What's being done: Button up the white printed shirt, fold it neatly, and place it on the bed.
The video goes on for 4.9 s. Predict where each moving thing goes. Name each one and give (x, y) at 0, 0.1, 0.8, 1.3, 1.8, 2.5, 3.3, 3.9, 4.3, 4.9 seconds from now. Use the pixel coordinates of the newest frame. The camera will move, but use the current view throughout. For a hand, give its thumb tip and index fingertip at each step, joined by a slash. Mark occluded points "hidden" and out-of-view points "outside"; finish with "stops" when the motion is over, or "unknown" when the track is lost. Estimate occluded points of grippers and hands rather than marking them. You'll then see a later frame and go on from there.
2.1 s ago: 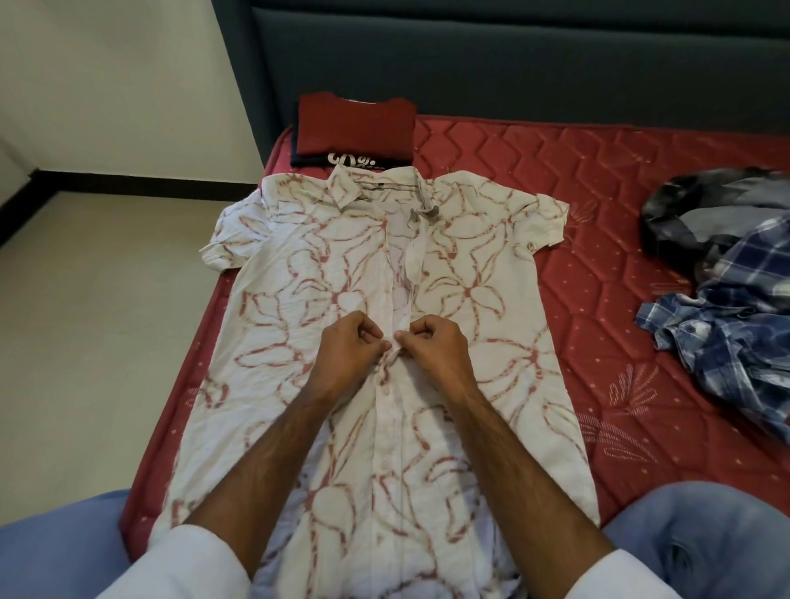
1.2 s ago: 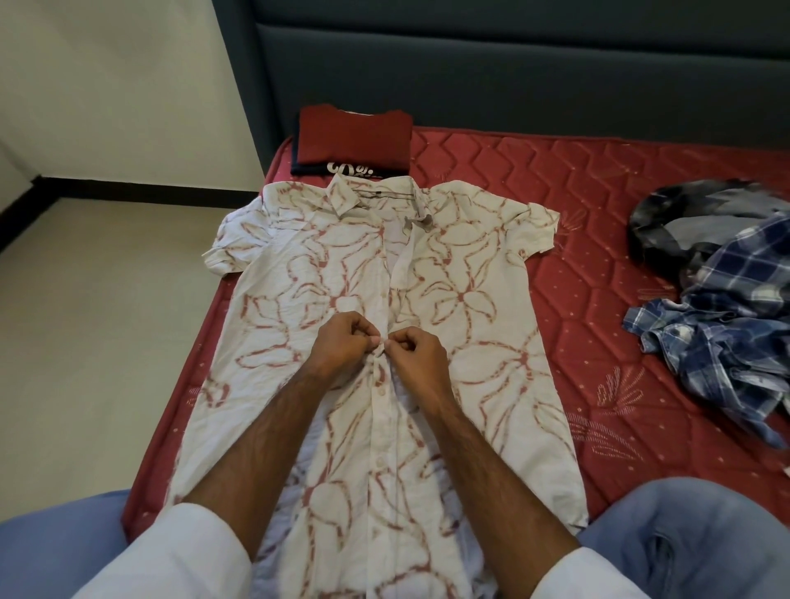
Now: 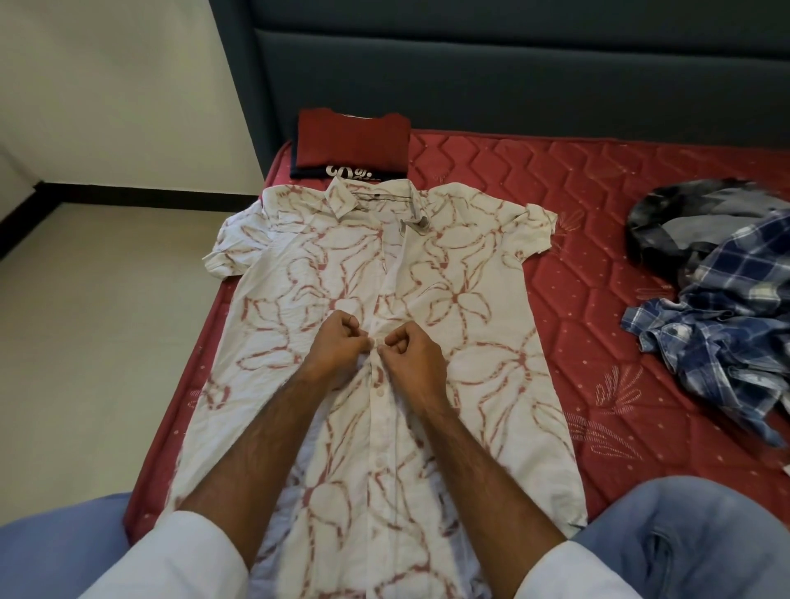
left hand: (368, 347)/(357, 332) (371, 345)/(363, 329) (362, 301)/(376, 294) (377, 295)/(377, 294) (378, 300)/(380, 297) (380, 293)/(379, 297) (372, 299)/(364, 284) (374, 299)/(367, 286) (375, 291)/(362, 281) (383, 299)/(363, 280)
right hand: (383, 345)/(389, 343) (383, 348)/(388, 345) (382, 304)/(397, 296) (406, 302)/(400, 302) (398, 307)/(390, 299) (394, 302)/(385, 296) (386, 300)/(388, 298) (387, 297)/(389, 295) stops

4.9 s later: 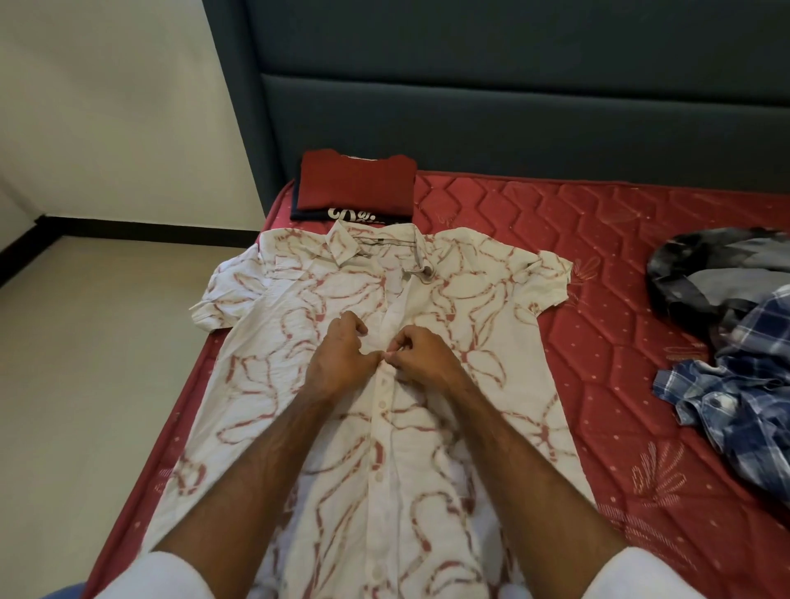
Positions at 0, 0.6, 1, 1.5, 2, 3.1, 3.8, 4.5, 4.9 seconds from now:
white shirt with red floral print: (379, 448) (381, 440) (381, 441) (381, 443) (381, 442) (380, 443) (380, 444) (383, 417) (383, 423)
left hand: (385, 355)/(363, 333) (365, 306)/(379, 304) (382, 302)/(379, 305) (377, 304)/(379, 303) (377, 292)/(377, 305) (376, 303)/(365, 294) (380, 289)/(370, 283) (377, 269)/(367, 253) (377, 269)/(378, 269)
right hand: (391, 350)/(391, 348) (383, 309)/(404, 298) (386, 304)/(392, 307) (390, 306)/(388, 306) (390, 313)/(383, 302) (384, 307)/(390, 310) (393, 298)/(393, 303) (410, 246)/(403, 243) (381, 260)/(399, 266)

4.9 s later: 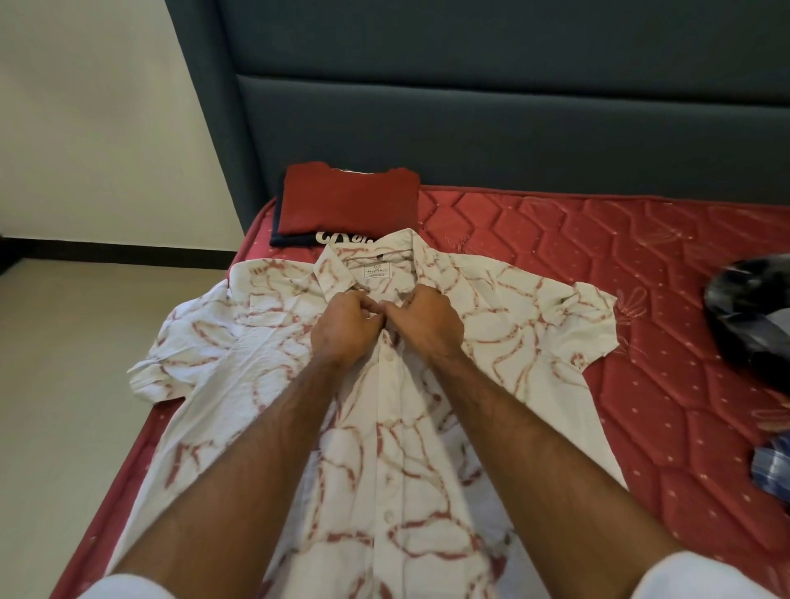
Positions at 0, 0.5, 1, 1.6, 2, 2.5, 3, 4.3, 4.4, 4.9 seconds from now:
left hand: (378, 311)/(379, 311) (353, 312)/(371, 310) (384, 312)/(380, 313) (376, 311)/(374, 312) (375, 310)/(374, 312) (374, 312)/(377, 317) (369, 311)/(367, 308) (357, 284)/(366, 274) (360, 281)/(367, 275) (375, 277)/(370, 273)
right hand: (382, 301)/(405, 307) (372, 310)/(406, 297) (406, 311)/(405, 310) (389, 319)/(389, 316) (388, 315)/(387, 314) (381, 324)/(382, 317) (378, 323)/(381, 321) (389, 286)/(392, 287) (387, 289)/(393, 290) (378, 288)/(387, 291)

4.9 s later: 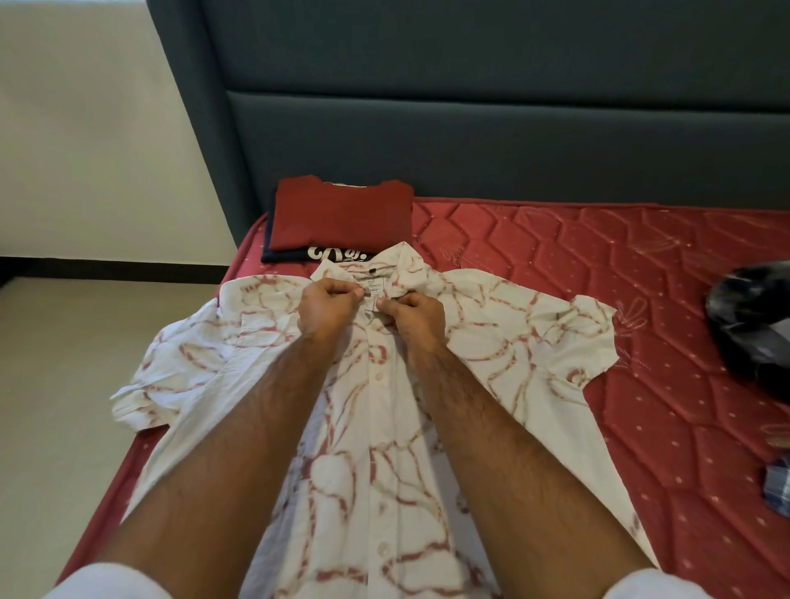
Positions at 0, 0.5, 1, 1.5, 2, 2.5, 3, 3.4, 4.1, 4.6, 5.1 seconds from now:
white shirt with red floral print: (384, 547) (385, 552) (384, 550) (384, 553) (385, 552) (385, 552) (368, 595) (360, 552) outside outside hidden
left hand: (368, 293)/(362, 288) (371, 304)/(367, 297) (372, 304)/(367, 299) (370, 308)/(368, 299) (352, 305)/(358, 302) (363, 308)/(366, 311) (454, 358)/(456, 339) (625, 418)/(559, 370) (590, 335)/(584, 354) unknown
right hand: (370, 304)/(380, 307) (366, 304)/(375, 312) (376, 314)/(374, 308) (367, 305)/(376, 309) (370, 309)/(377, 310) (368, 309)/(380, 310) (573, 447)/(597, 422) outside outside unknown

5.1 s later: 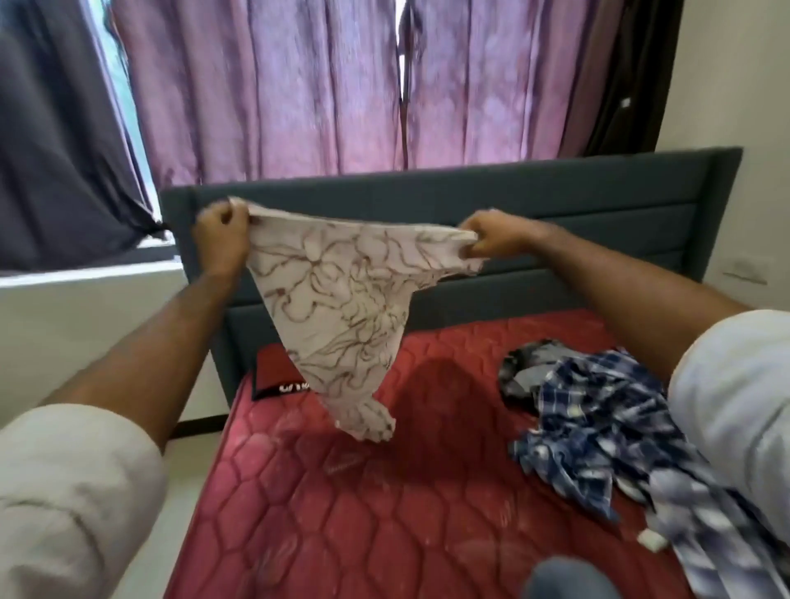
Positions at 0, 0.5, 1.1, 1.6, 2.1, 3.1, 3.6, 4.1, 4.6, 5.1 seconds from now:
white shirt with red floral print: (339, 303) (415, 418) (397, 424) (352, 270) (373, 362) (385, 501) (390, 515) (374, 527) (368, 520) (356, 540)
left hand: (240, 206)/(247, 227) (316, 392)/(314, 376) (251, 365)/(245, 379) (224, 200)/(225, 199) (273, 445)/(268, 432) outside (250, 578)/(251, 560) (224, 561)/(216, 556) (196, 565)/(196, 567) outside
right hand: (467, 253)/(464, 251) (475, 289)/(477, 298) (475, 337)/(489, 338) (431, 208)/(425, 194) (487, 381)/(466, 373) (526, 568)/(518, 566) (410, 587)/(391, 592) outside (277, 568)/(277, 569) outside

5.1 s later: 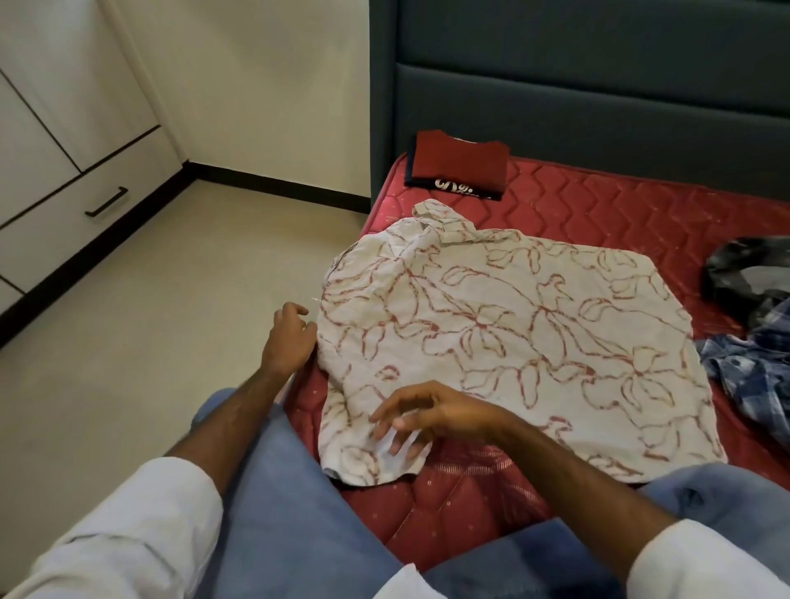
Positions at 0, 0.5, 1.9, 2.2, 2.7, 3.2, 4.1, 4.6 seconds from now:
white shirt with red floral print: (521, 343) (519, 345) (518, 353) (512, 350) (512, 350) (512, 338) (497, 336) (505, 324)
left hand: (311, 325)/(305, 317) (343, 375)/(321, 344) (333, 406)/(317, 405) (303, 405)/(291, 403) (386, 385)/(386, 370) (475, 443)/(470, 432) (527, 305)/(529, 291) (549, 268)/(546, 243)
right hand: (393, 423)/(377, 419) (395, 456)/(371, 441) (414, 434)/(396, 431) (424, 440)/(398, 440) (481, 451)/(454, 437) (654, 480)/(642, 460) (671, 315)/(670, 301) (647, 254)/(649, 258)

